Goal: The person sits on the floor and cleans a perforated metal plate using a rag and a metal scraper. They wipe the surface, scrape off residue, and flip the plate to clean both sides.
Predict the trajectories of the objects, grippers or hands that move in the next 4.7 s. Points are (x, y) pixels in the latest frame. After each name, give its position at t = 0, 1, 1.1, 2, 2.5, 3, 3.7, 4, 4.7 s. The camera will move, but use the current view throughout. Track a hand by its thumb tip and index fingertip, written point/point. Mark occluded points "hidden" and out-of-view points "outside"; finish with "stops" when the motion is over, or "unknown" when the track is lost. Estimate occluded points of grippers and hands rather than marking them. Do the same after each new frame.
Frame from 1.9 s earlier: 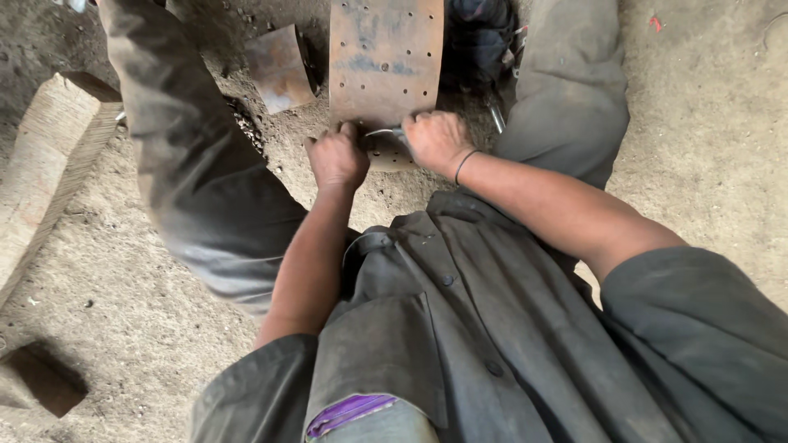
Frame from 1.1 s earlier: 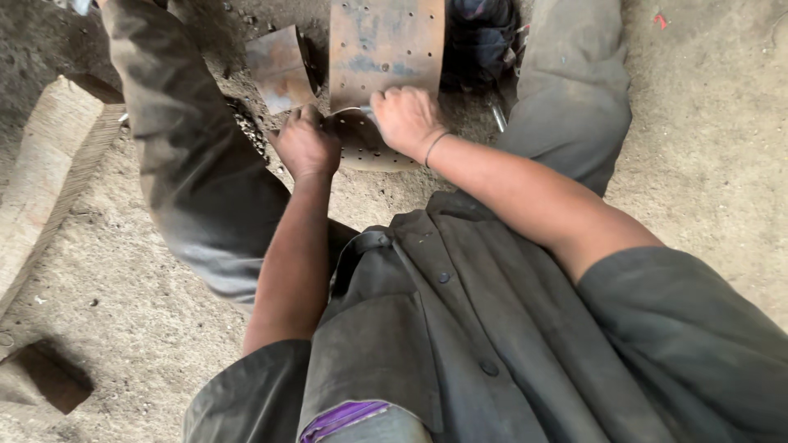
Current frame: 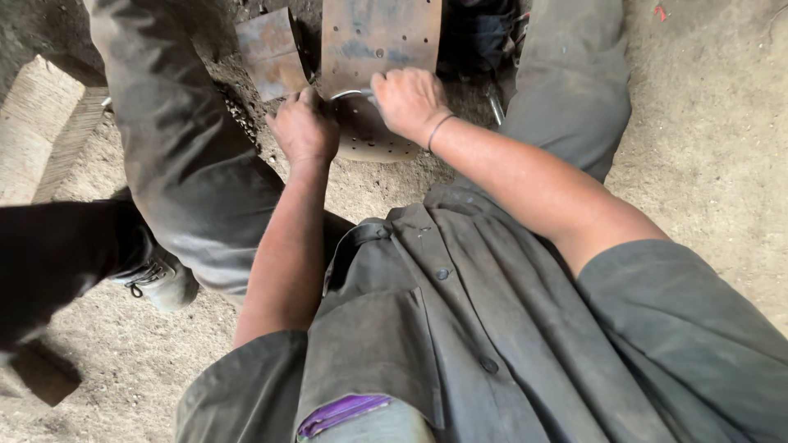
metal scraper knife with yellow-marked handle: (361, 92) (369, 93) (374, 91) (378, 102) (392, 118) (394, 129) (383, 118) (397, 132) (391, 113)
left hand: (327, 113)/(323, 107) (332, 115)/(330, 107) (334, 117)/(332, 107) (333, 122)/(330, 109) (342, 136)/(345, 118) (348, 139)/(348, 129) (342, 130)/(344, 126) (353, 134)/(351, 136) (260, 82)/(267, 100)
right hand: (375, 97)/(391, 96) (397, 92)/(401, 94) (397, 91)/(403, 93) (391, 104)/(407, 103) (409, 118)/(417, 117) (411, 126)/(418, 124) (406, 120)/(411, 118) (416, 129)/(419, 126) (394, 115)/(405, 111)

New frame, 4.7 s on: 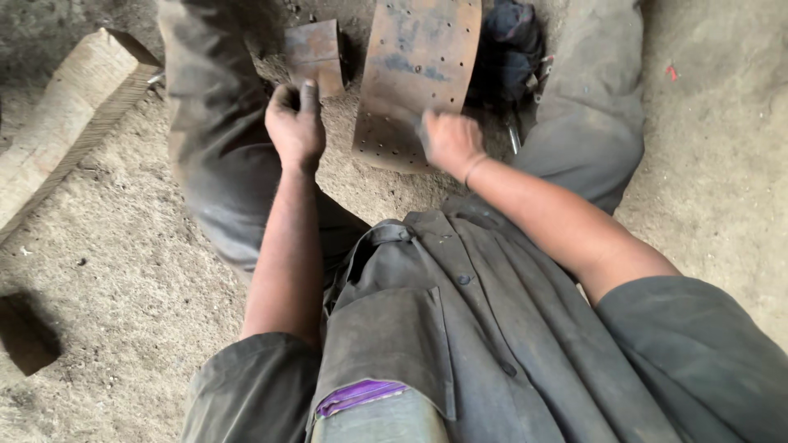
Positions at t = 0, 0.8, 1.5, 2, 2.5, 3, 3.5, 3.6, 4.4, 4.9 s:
metal scraper knife with yellow-marked handle: (421, 129) (402, 144) (400, 123) (394, 149) (401, 147) (420, 109) (425, 145) (424, 112) (422, 171) (404, 114)
left hand: (309, 82)/(311, 100) (320, 87)/(323, 100) (322, 87)/(323, 104) (324, 86)/(324, 104) (326, 88)/(326, 105) (324, 89)/(323, 105) (324, 90)/(323, 108) (324, 91)/(323, 109) (329, 92)/(326, 106) (353, 118)/(340, 114)
right hand: (424, 131)/(435, 129) (424, 145)/(429, 139) (421, 145)/(427, 141) (423, 154)/(423, 148) (423, 153)/(423, 147) (426, 132)/(439, 132) (431, 147)/(439, 144) (432, 144)/(442, 144) (445, 172)/(445, 164) (418, 116)/(434, 116)

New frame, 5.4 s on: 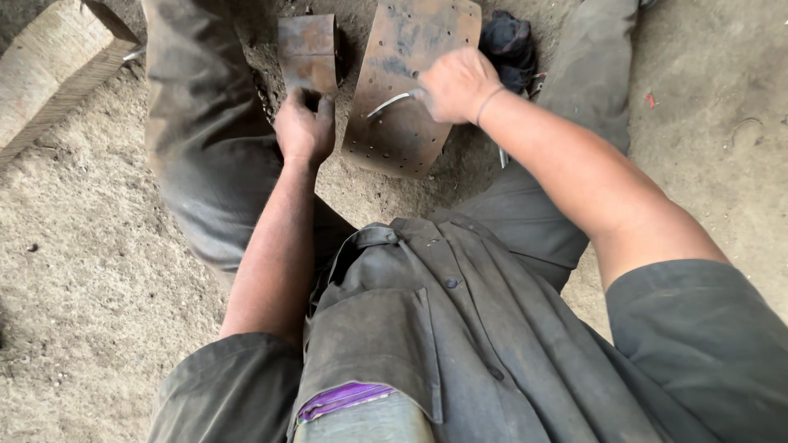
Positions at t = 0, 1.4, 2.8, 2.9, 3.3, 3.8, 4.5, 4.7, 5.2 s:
metal scraper knife with yellow-marked handle: (404, 96) (387, 91) (392, 97) (385, 124) (391, 121) (420, 118) (486, 69) (524, 44) (499, 27)
dark crumpled rag: (508, 47) (508, 47) (508, 47) (508, 47) (508, 47) (508, 47) (508, 47) (508, 47) (342, 37)
left hand: (327, 98)/(315, 99) (324, 92)/(314, 92) (321, 92)/(314, 94) (321, 92)/(314, 94) (322, 94)/(314, 96) (324, 94)/(314, 96) (336, 79)/(331, 79) (359, 77)/(351, 71) (369, 55)/(355, 3)
right hand: (413, 97)/(434, 95) (408, 95)/(433, 95) (401, 106)/(406, 101) (403, 112)/(408, 107) (409, 111)/(412, 107) (425, 115)/(430, 113) (482, 91)/(486, 95) (505, 60)/(503, 69) (473, 45)/(471, 56)

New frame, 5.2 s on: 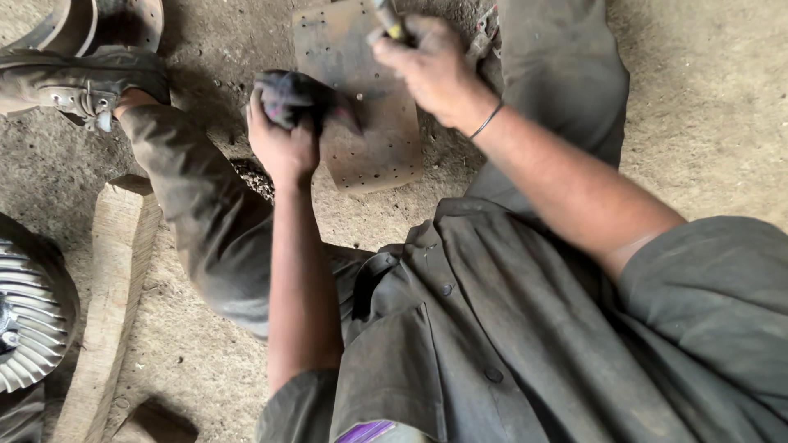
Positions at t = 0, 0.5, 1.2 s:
metal scraper knife with yellow-marked handle: (387, 15) (406, 62) (438, 52)
dark crumpled rag: (295, 98) (339, 162) (298, 84)
left hand: (313, 111)/(275, 81) (376, 189)/(361, 160) (339, 114)/(317, 100)
right hand: (375, 51)/(382, 59) (417, 103)/(427, 109) (432, 82)/(433, 89)

